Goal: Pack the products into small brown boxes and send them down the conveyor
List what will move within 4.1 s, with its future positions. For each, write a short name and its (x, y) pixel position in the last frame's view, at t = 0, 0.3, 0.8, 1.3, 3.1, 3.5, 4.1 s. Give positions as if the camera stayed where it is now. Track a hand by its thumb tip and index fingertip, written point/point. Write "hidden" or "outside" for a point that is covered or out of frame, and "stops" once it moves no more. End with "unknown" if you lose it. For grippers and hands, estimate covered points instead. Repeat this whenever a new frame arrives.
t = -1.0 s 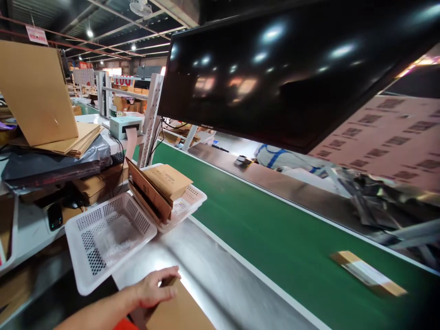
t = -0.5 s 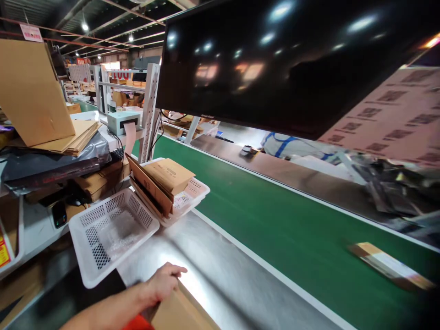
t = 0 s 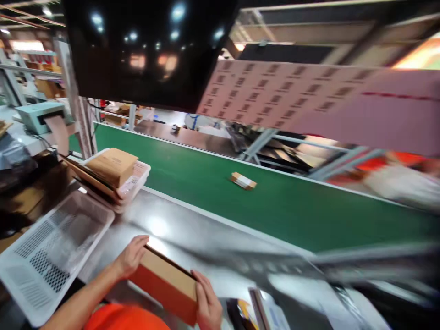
small brown cardboard box: (165, 283) (155, 287) (157, 290) (161, 290) (145, 283) (143, 281) (141, 279)
yellow tape dispenser: (242, 315) (242, 315) outside (215, 314) (161, 296) (156, 292) (156, 288)
left hand: (144, 249)/(151, 242) (131, 271)/(140, 266) (131, 274)/(142, 264) (135, 277)/(143, 266) (126, 255)/(126, 263) (123, 255)/(124, 261) (120, 256)/(122, 261)
right hand: (196, 284)/(187, 275) (183, 313)/(175, 293) (217, 328)/(216, 307) outside/(223, 310) outside/(169, 299) (185, 326)/(163, 293) (183, 323)/(161, 290)

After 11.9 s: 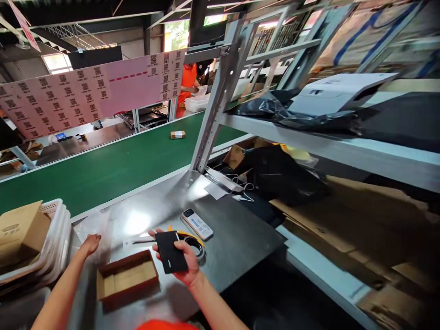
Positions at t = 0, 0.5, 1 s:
black wallet with tag: (170, 251) (138, 233) (131, 228)
left hand: (101, 231)/(100, 239) (90, 235)/(85, 241) unknown
right hand: (173, 242)/(158, 231) (131, 219)/(131, 223) (130, 222)/(127, 216)

